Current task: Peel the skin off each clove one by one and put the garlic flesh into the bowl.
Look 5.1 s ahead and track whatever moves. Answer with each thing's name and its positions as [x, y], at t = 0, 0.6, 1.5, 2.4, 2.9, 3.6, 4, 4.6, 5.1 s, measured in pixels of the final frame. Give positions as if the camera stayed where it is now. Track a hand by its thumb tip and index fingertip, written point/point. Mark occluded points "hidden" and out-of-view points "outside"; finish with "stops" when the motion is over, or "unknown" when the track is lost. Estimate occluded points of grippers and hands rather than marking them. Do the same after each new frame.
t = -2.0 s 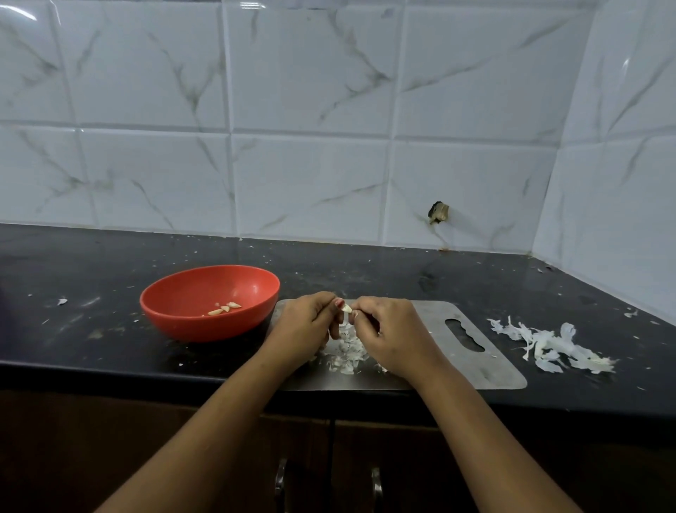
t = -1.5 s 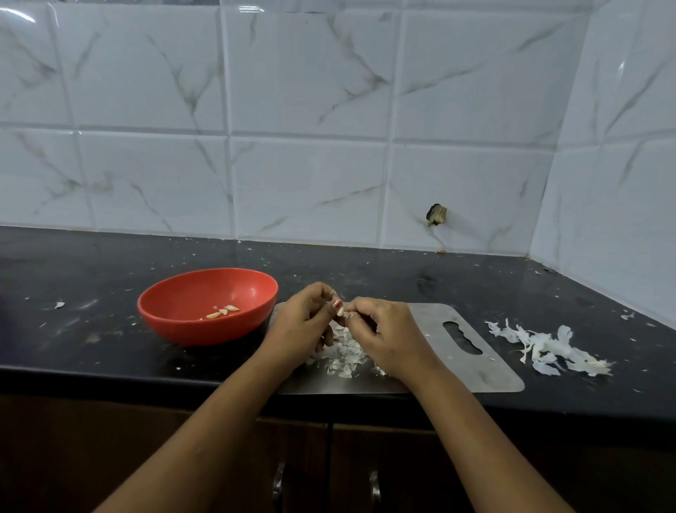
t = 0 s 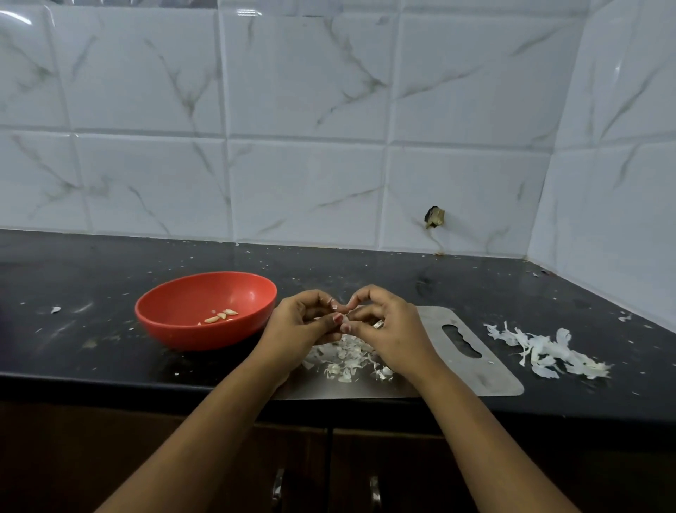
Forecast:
small garlic clove: [344, 318] [345, 315] [342, 308] [343, 308] [345, 307] [345, 317] [343, 314] [341, 308] [355, 303]
left hand: [339, 317]/[339, 314] [342, 321]/[339, 309] [334, 310]/[339, 303] [337, 305]/[337, 326] [327, 301]/[332, 324] [336, 320]/[338, 317] [334, 310]/[339, 315] [328, 305]/[334, 308] [346, 302]/[348, 288]
right hand: [340, 324]/[347, 310] [345, 319]/[345, 302] [352, 304]/[344, 308] [344, 311]/[346, 311] [349, 308]/[348, 307] [345, 316]/[348, 310] [347, 315]/[356, 305] [347, 306]/[361, 298] [361, 299]/[369, 287]

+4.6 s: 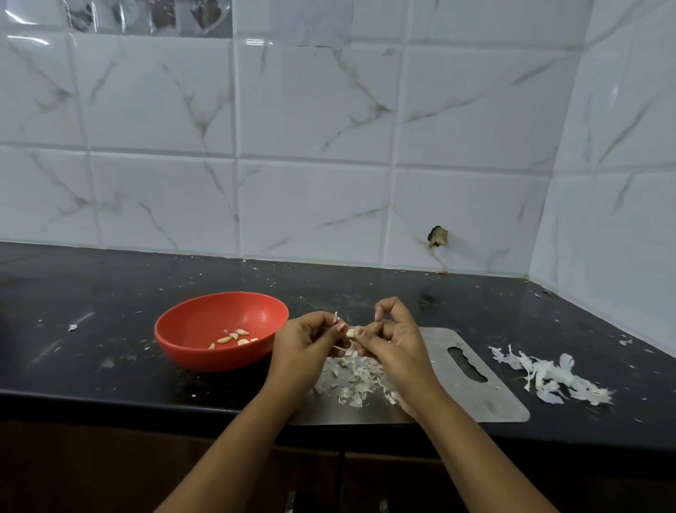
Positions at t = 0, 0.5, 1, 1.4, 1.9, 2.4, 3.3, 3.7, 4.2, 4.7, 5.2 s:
small garlic clove: [352, 332] [365, 327] [365, 333] [362, 338] [360, 338] [361, 333] [362, 333] [361, 334] [367, 324] [358, 333] [356, 341]
left hand: [339, 328]/[346, 331] [356, 326]/[359, 313] [362, 333]/[364, 331] [361, 340]/[364, 322] [359, 340]/[360, 330] [356, 334]/[358, 335] [354, 333]/[352, 325] [352, 336]/[339, 334] [357, 332]/[364, 310] [362, 338]/[364, 330] [355, 348]/[352, 340]
right hand: [358, 330]/[371, 323] [371, 323]/[378, 311] [369, 328]/[374, 315] [368, 330]/[373, 318] [364, 332]/[370, 317] [365, 329]/[373, 315] [361, 334]/[378, 319] [362, 335]/[378, 318] [376, 324]/[386, 311] [363, 332]/[375, 312] [357, 341]/[368, 317]

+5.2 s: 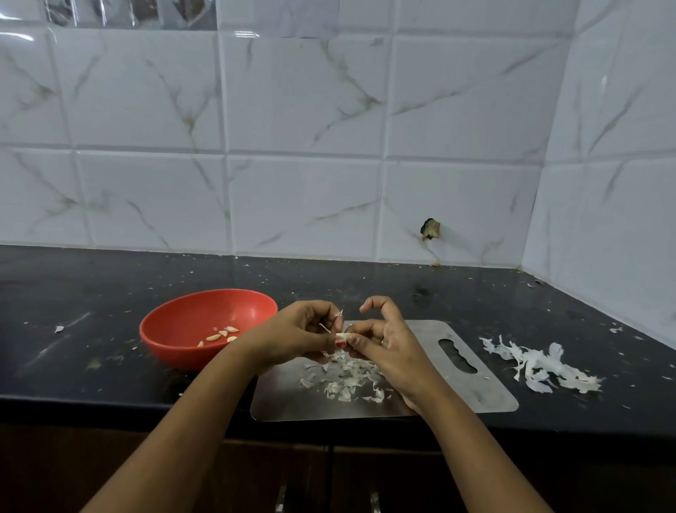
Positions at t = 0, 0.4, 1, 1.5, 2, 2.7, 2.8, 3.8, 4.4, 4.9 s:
small garlic clove: [344, 335] [342, 336] [352, 331] [350, 332] [353, 328] [299, 299] [270, 300] [245, 331] stops
left hand: [343, 343]/[340, 334] [349, 339]/[342, 337] [349, 343]/[339, 342] [355, 338]/[351, 328] [316, 337]/[335, 325] [298, 348]/[298, 349] [298, 345]/[299, 347] [300, 344]/[303, 321] [311, 330]/[315, 330] [332, 336]/[340, 335]
right hand: [345, 335]/[356, 311] [342, 336]/[357, 310] [351, 329]/[363, 309] [351, 332]/[365, 309] [361, 325]/[359, 317] [304, 297]/[311, 279] [275, 299]/[280, 280] [332, 333]/[312, 328] [342, 338]/[342, 344] [355, 339]/[354, 346]

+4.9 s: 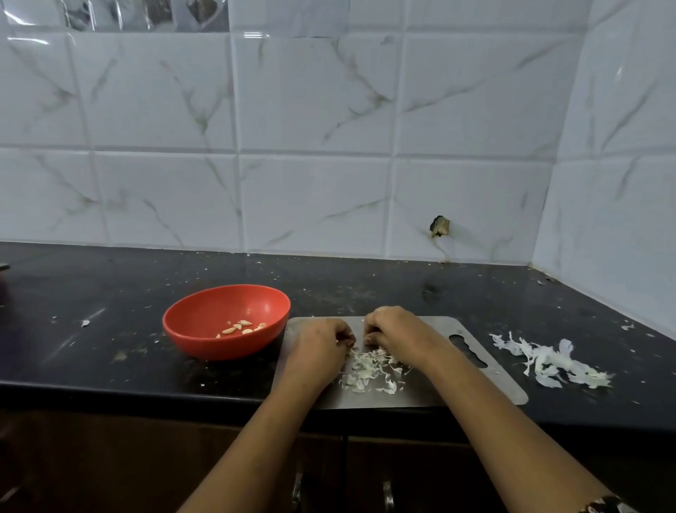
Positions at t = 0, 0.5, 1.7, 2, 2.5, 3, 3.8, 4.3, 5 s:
left hand: [345, 331]/[353, 331] [349, 330]/[361, 329] [348, 328]/[354, 328] [351, 330]/[358, 329] [360, 319]/[362, 316] [358, 321]/[362, 318] [349, 324]/[353, 326] [363, 320]/[367, 319] [362, 324]/[356, 327]
right hand: [367, 334]/[366, 341] [392, 313]/[390, 322] [377, 333]/[365, 322] [377, 333]/[367, 321] [368, 321]/[386, 309] [367, 323]/[386, 310] [374, 327]/[390, 316] [364, 323]/[391, 309] [362, 328]/[387, 309]

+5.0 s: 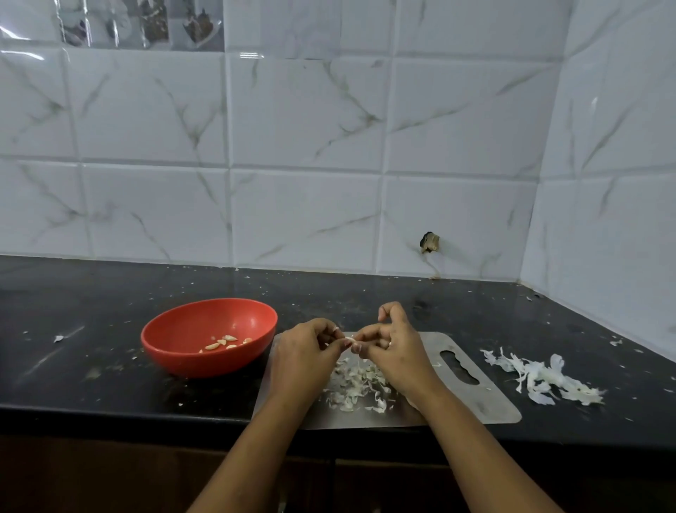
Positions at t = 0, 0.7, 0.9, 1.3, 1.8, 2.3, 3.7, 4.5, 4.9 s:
left hand: [351, 339]/[345, 341] [346, 339]/[343, 343] [346, 337]/[344, 339] [342, 341]/[348, 337] [350, 332]/[351, 339] [350, 334]/[350, 352] [340, 329]/[341, 349] stops
right hand: [351, 342]/[376, 323] [351, 348]/[376, 326] [353, 341]/[381, 324] [360, 335]/[381, 319] [354, 338]/[374, 320] [358, 343]/[378, 325] [361, 340]/[375, 323] [377, 335]/[384, 323] [363, 340]/[380, 324]

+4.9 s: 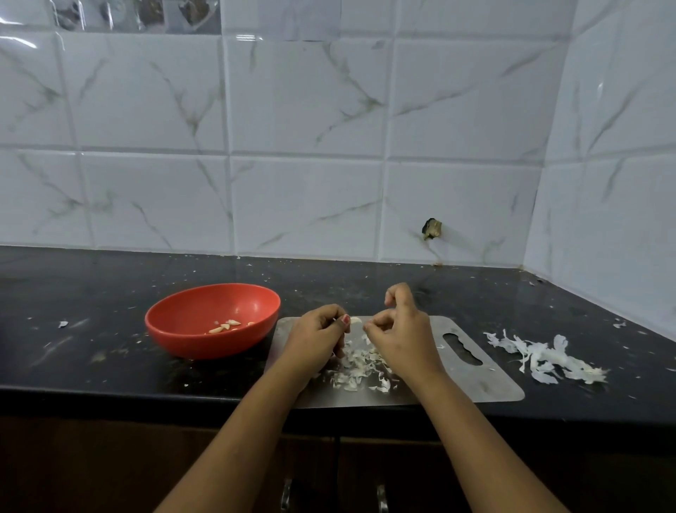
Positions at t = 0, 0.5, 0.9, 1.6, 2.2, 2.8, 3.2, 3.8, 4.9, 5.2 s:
left hand: [343, 316]/[347, 331] [349, 320]/[348, 337] [345, 321]/[345, 337] [343, 318]/[343, 333] [346, 320]/[344, 340] [347, 321]/[347, 340] [352, 325]/[351, 330] [346, 327]/[350, 331] [355, 322]/[355, 322] [354, 327]/[358, 324]
right hand: [367, 323]/[383, 307] [357, 323]/[383, 305] [363, 320]/[381, 308] [376, 318]/[386, 307] [351, 323]/[374, 300] [373, 318]/[381, 297] [361, 322]/[364, 320] [360, 323]/[350, 319] [362, 316]/[355, 322] [364, 311]/[358, 323]

